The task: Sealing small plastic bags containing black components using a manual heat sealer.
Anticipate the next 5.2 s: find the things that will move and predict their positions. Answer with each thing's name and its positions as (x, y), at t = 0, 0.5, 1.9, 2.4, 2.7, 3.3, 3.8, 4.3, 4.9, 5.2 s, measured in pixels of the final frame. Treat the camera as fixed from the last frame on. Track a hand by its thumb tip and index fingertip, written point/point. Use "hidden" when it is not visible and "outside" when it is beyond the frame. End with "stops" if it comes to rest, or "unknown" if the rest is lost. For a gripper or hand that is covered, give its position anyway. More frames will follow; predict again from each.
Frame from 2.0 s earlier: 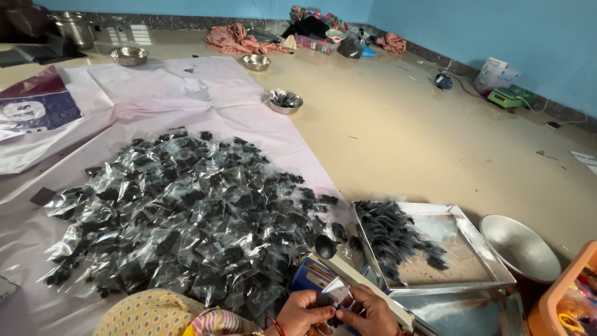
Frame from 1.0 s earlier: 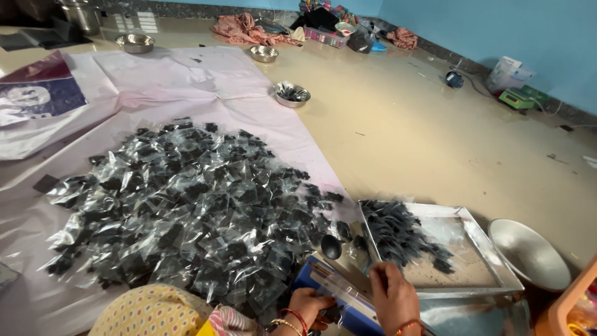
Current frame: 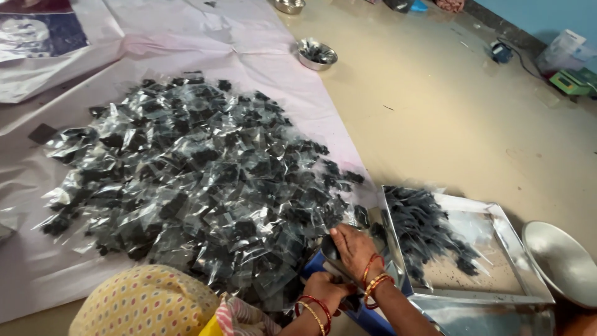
blue heat sealer with cream lever and black knob: (353, 287) (352, 287) (380, 298) (380, 298) (380, 298) (380, 298) (380, 298) (380, 298) (371, 306) (357, 294)
small clear bag of black components: (348, 299) (349, 300) (307, 266) hidden hidden hidden hidden hidden hidden hidden
small clear bag of black components: hidden hidden hidden hidden (457, 273) (365, 292) (360, 311) (350, 312) (349, 297) (349, 297)
left hand: (355, 285)/(348, 291) (353, 284)/(350, 291) (301, 257)/(304, 256) (277, 241)/(251, 221) (319, 271)/(318, 261) (355, 295)/(353, 289) (361, 304)/(362, 296) (347, 299)/(343, 298) (347, 283)/(341, 285) (352, 282)/(340, 285)
right hand: (333, 229)/(340, 238) (331, 231)/(339, 240) (405, 286)/(401, 283) (444, 262)/(447, 256) (475, 267)/(478, 267) (379, 302)/(388, 292) (371, 315)/(364, 307) (365, 321)/(369, 314) (345, 232)/(342, 228) (334, 228)/(339, 235)

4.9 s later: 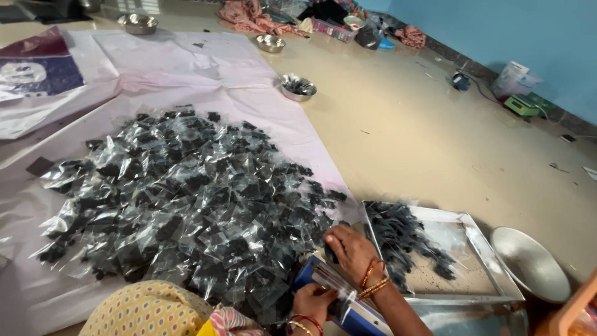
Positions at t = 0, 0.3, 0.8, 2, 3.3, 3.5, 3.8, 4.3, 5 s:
blue heat sealer with cream lever and black knob: (354, 297) (342, 289) (337, 286) (340, 289) (364, 294) stops
small clear bag of black components: (340, 302) (340, 302) (340, 301) (333, 301) (286, 273) (299, 265) (286, 263) hidden hidden
left hand: (337, 290)/(331, 292) (341, 288)/(331, 292) (331, 284)/(328, 289) (328, 284)/(326, 286) (280, 255)/(280, 254) (289, 253)/(293, 255) (278, 250)/(274, 252) (278, 267)/(260, 239) (345, 327)/(350, 297)
right hand: (329, 236)/(328, 234) (321, 234)/(326, 241) (314, 238)/(320, 245) (315, 242)/(320, 245) (406, 265)/(405, 263) (395, 262)/(399, 251) (397, 249)/(401, 244) (404, 241)/(404, 241) (371, 320)/(372, 320)

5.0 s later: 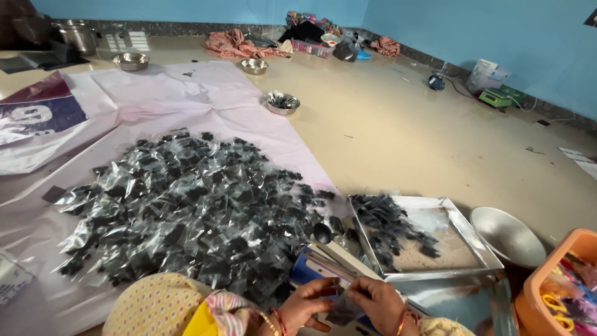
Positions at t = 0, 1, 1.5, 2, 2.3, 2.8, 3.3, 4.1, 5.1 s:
blue heat sealer with cream lever and black knob: (343, 269) (343, 269) (343, 269) (341, 284) (347, 272) (347, 272) (347, 272) (332, 274) (327, 271)
small clear bag of black components: (341, 302) (316, 289) (326, 290) (326, 285) (326, 283) (328, 297) (326, 295) (328, 285) (328, 284)
left hand: (329, 302)/(334, 277) (309, 269)/(313, 279) (317, 289)/(315, 288) (321, 288)/(320, 284) (323, 290)/(320, 284) (325, 303)/(325, 296) (323, 295)/(321, 295) (326, 271)/(314, 271) (326, 272)/(316, 275)
right hand: (352, 294)/(354, 294) (333, 290)/(330, 292) (341, 292)/(342, 294) (318, 235)/(316, 223) (341, 269)/(341, 262) (331, 301)/(328, 291) (333, 292)/(332, 280) (314, 224)/(314, 227) (301, 230)/(306, 236)

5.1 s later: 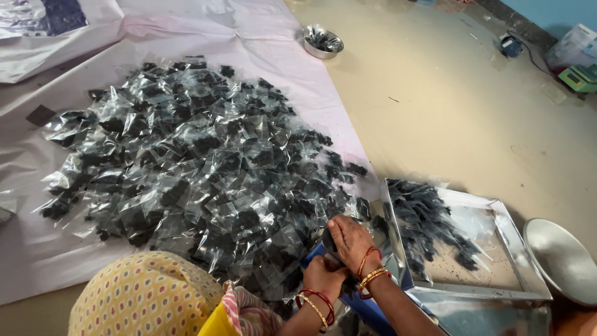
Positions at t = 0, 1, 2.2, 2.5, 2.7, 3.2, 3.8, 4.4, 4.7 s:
blue heat sealer with cream lever and black knob: (354, 278) (387, 299) (387, 299) (387, 299) (387, 299) (387, 299) (387, 299) (365, 286) (357, 281)
small clear bag of black components: (348, 283) (347, 307) hidden hidden hidden hidden hidden hidden hidden
small clear bag of black components: hidden hidden (421, 260) (386, 276) (367, 282) (361, 302) (347, 296) (353, 286) (351, 282)
left hand: (348, 269)/(334, 269) (349, 296)/(346, 298) (321, 255)/(318, 244) (370, 301)/(364, 267) (365, 291)/(366, 284) (361, 292)/(361, 292) (344, 280)/(344, 283) (348, 266)/(337, 265) (343, 264)/(335, 262)
right hand: (331, 222)/(335, 228) (358, 295)/(356, 292) (436, 251)/(438, 247) (419, 278)/(419, 273) (394, 286)/(395, 279) (377, 304)/(363, 292) (390, 286)/(391, 276) (345, 217)/(347, 225) (335, 217)/(340, 226)

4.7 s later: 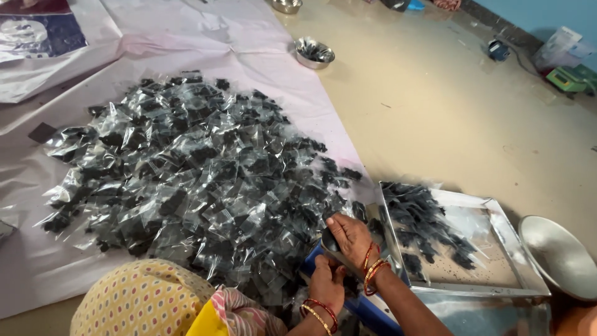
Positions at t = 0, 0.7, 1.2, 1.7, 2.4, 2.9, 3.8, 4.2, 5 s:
blue heat sealer with cream lever and black knob: (353, 280) (352, 278) (376, 296) (376, 288) (376, 288) (376, 288) (376, 288) (376, 288) (365, 279)
small clear bag of black components: (349, 283) (347, 285) (345, 295) (337, 293) hidden hidden hidden hidden hidden
small clear bag of black components: (413, 266) (413, 266) (413, 266) (413, 266) (409, 259) (430, 259) (368, 303) (352, 302) (358, 287)
left hand: (341, 266)/(333, 264) (344, 268)/(336, 272) (340, 278)/(340, 277) (331, 275)/(328, 273) (311, 260)/(302, 241) (343, 290)/(338, 267) (382, 315)/(384, 305) (363, 297)/(359, 299) (363, 271)/(356, 276)
right hand: (329, 219)/(336, 227) (325, 220)/(334, 230) (421, 279)/(409, 277) (364, 293)/(363, 289) (418, 269)/(426, 247) (451, 256)/(448, 260) (394, 316)/(386, 303) (394, 288)/(393, 280) (356, 227)/(359, 232)

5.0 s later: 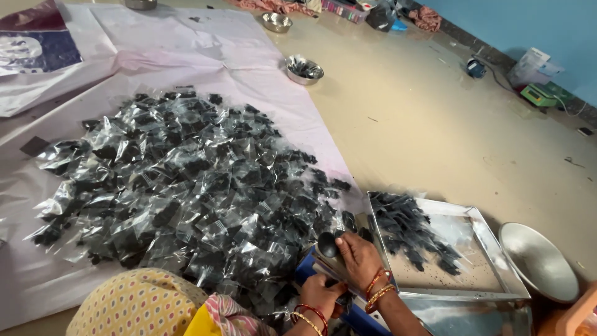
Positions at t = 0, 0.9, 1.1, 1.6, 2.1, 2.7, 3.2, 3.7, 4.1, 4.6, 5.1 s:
blue heat sealer with cream lever and black knob: (347, 289) (344, 287) (345, 289) (362, 302) (365, 292) stops
small clear bag of black components: (342, 299) (338, 290) (339, 293) (333, 309) (337, 324) hidden hidden hidden hidden hidden hidden
small clear bag of black components: hidden hidden hidden hidden hidden hidden (396, 260) (361, 292) (353, 291) (349, 293) (346, 291)
left hand: (347, 283)/(341, 288) (345, 283)/(331, 291) (344, 284)/(336, 287) (335, 293)/(333, 294) (334, 302)/(332, 304) (317, 306)/(311, 302) (347, 304)/(339, 294) (354, 293)/(358, 292) (362, 301)/(365, 292) (360, 298)/(364, 292) (342, 284)/(346, 288)
right hand: (338, 239)/(342, 244) (332, 240)/(336, 245) (332, 241)/(335, 245) (411, 278)/(402, 284) (346, 311)/(343, 313) (411, 261)/(420, 257) (421, 253)/(419, 257) (389, 289)/(385, 284) (373, 301)/(365, 289) (368, 311)/(360, 301) (360, 296)/(368, 290)

